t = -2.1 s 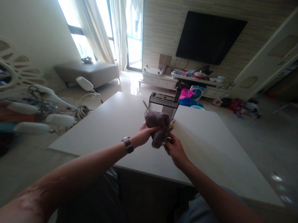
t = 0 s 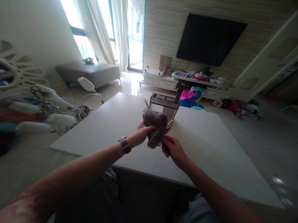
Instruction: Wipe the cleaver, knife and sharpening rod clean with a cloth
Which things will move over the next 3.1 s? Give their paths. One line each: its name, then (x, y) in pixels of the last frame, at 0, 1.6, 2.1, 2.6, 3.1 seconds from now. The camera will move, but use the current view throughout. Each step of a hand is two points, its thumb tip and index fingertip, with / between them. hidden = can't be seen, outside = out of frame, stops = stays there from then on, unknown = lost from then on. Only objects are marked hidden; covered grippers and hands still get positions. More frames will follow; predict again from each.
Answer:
brown fluffy cloth: (156, 126) hidden (156, 127) (146, 118) (137, 110)

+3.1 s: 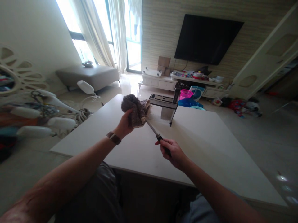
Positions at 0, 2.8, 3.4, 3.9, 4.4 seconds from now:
brown fluffy cloth: (136, 110) (143, 121) (148, 124) (151, 123) (156, 124)
sharpening rod with black handle: (154, 131) (154, 124) (155, 127) (159, 124) (158, 135)
left hand: (135, 108)/(142, 105) (137, 111)/(146, 110) (138, 112)/(149, 114) (142, 114)/(153, 114) (155, 123)/(154, 117)
right hand: (160, 141)/(156, 145) (162, 138)/(162, 143) (160, 139)/(161, 144) (163, 137)/(162, 142) (159, 139)/(159, 146)

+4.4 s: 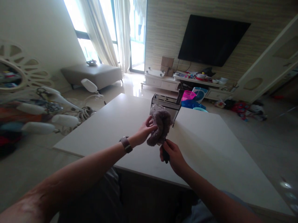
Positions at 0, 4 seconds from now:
brown fluffy cloth: (160, 125) (127, 113)
sharpening rod with black handle: (161, 136) (126, 138)
left hand: (159, 124)/(158, 118) (116, 103)/(131, 101)
right hand: (162, 141)/(162, 148) (175, 93)/(177, 91)

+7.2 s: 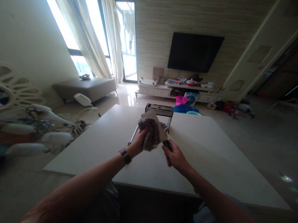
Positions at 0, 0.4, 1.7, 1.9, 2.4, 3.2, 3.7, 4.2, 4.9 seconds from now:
brown fluffy cloth: (150, 133) (138, 125) (143, 130) (144, 130) (142, 132) (139, 135) (137, 125) stops
steel cleaver with black handle: (157, 128) (162, 124) (162, 124) (161, 128) (156, 132) (156, 148) (154, 142) (154, 142) (160, 134)
left hand: (148, 126)/(151, 125) (135, 119)/(144, 118) (144, 124)/(151, 125) (145, 125)/(153, 127) unknown
right hand: (161, 145)/(164, 148) (169, 141)/(171, 145) (167, 145)/(169, 149) (164, 145)/(167, 149) (158, 150)/(161, 152) (168, 154)/(170, 154) (166, 151)/(168, 152) (166, 151)/(168, 152) (162, 150)/(165, 152)

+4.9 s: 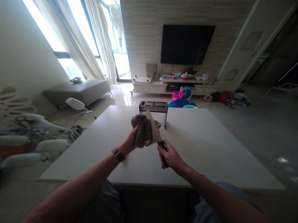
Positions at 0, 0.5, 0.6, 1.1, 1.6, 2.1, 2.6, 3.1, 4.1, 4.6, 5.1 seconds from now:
brown fluffy cloth: (130, 125) (129, 125) (129, 125) (145, 135) (126, 123) (148, 135) (148, 137) (146, 136) (145, 136) (137, 129) (131, 127)
steel cleaver with black handle: (153, 131) (146, 135) (149, 131) (151, 127) (146, 133) (153, 124) (153, 124) (153, 124) (154, 124) (151, 132) (147, 137)
right hand: (156, 147)/(160, 148) (154, 150)/(157, 152) (156, 146)/(159, 149) (153, 147)/(155, 144) (156, 147)/(159, 149) (159, 143)/(162, 145) (156, 145)/(157, 143) (159, 143)/(161, 145) (159, 142)/(162, 144) (156, 147)/(158, 149) (154, 152)/(156, 152)

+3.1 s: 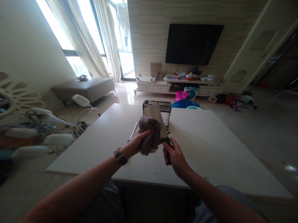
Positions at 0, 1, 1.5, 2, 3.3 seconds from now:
brown fluffy cloth: (150, 134) (148, 135) (140, 128) (134, 125) (139, 128)
steel cleaver with black handle: (157, 123) (158, 123) (154, 130) (150, 136) (152, 137)
left hand: (152, 130)/(152, 127) (152, 134)/(150, 128) (142, 125)/(142, 123) (137, 122)/(137, 120) (141, 124)/(141, 122)
right hand: (162, 142)/(164, 144) (163, 141)/(166, 143) (159, 146)/(161, 148) (157, 151)/(158, 151) (157, 151)/(159, 151)

